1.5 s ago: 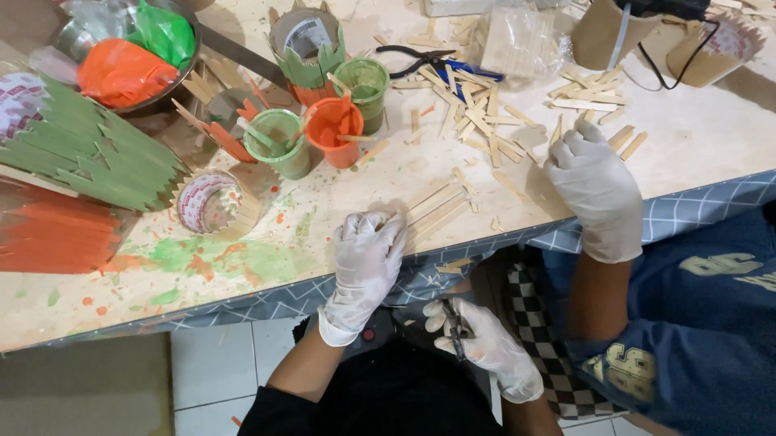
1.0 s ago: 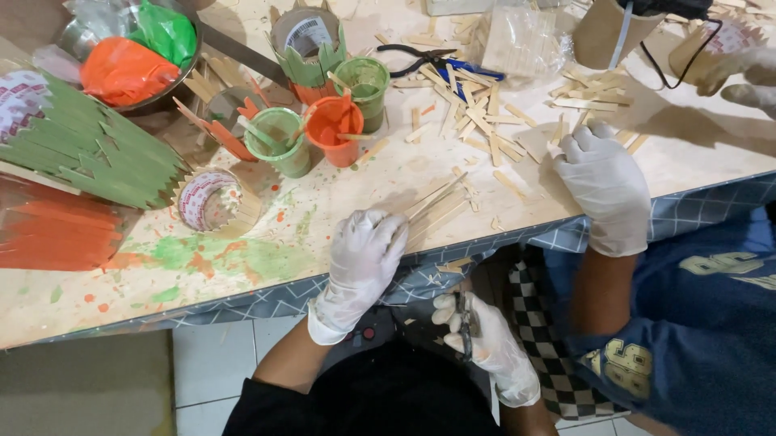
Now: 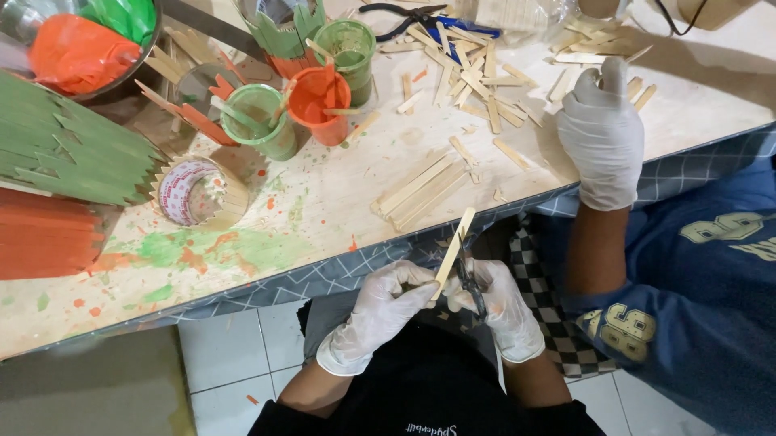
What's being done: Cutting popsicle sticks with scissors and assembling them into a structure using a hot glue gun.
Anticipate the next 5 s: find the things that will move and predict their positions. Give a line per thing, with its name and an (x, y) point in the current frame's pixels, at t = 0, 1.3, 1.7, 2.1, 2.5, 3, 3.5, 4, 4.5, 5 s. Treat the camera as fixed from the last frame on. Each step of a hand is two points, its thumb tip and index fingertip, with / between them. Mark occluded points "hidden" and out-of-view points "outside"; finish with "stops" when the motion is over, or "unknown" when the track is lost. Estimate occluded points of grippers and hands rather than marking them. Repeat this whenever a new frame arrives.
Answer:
black-handled scissors: (467, 281) (465, 289) (464, 290) (467, 290) (513, 240) (532, 234) (494, 265) (459, 300) (462, 299) (465, 282)
wooden popsicle stick: (452, 253) (447, 259) (443, 262) (446, 263) (449, 273) (442, 329) (416, 270) (428, 273) (431, 274) (428, 268)
left hand: (436, 287)/(434, 280) (445, 283)/(443, 278) (441, 286)/(439, 282) (445, 287)/(443, 284) (447, 290)/(447, 292) (449, 322)/(420, 346) (422, 272)/(412, 272) (437, 275)/(430, 267) (441, 276)/(434, 271) (435, 270)/(429, 262)
right hand: (443, 298)/(447, 295) (440, 309)/(452, 300) (439, 310)/(452, 301) (447, 317)/(447, 291) (460, 261)/(476, 228) (496, 256)/(510, 235) (459, 284)/(473, 243) (425, 322)/(440, 306) (430, 313)/(443, 310) (432, 301)/(439, 297)

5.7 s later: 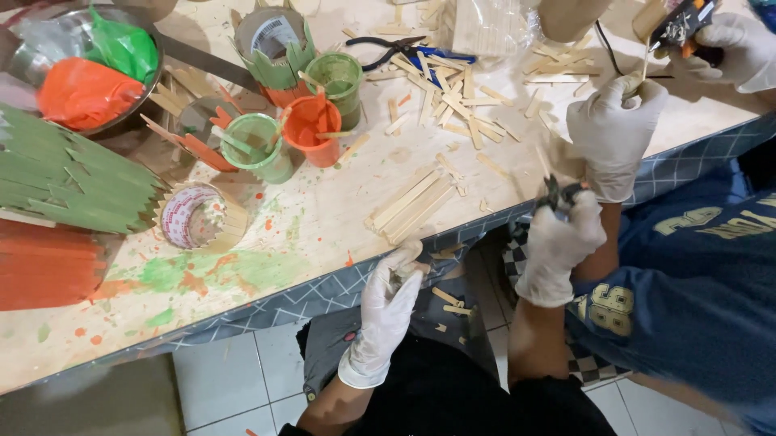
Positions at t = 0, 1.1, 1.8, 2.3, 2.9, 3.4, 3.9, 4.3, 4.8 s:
black-handled scissors: (557, 197) (443, 324) (452, 325) (466, 335) (485, 357) (487, 358) (491, 319) (464, 306) (458, 294)
wooden popsicle stick: hidden hidden hidden hidden hidden hidden (429, 206) (447, 248) (443, 242)
left hand: (423, 270)/(416, 245) (388, 214)/(384, 200) (389, 215)/(377, 204) (369, 222)/(379, 214) (380, 182)/(379, 183) (364, 173)/(373, 175) (422, 241)/(414, 234) (443, 288)/(442, 290) (432, 285)/(429, 277)
right hand: (559, 186)/(560, 191) (445, 353)/(442, 330) (440, 343)/(443, 328) (453, 356)/(452, 337) (472, 378)/(472, 361) (475, 382)/(471, 360) (467, 335)/(465, 302) (438, 331)/(444, 314) (434, 324)/(448, 305)

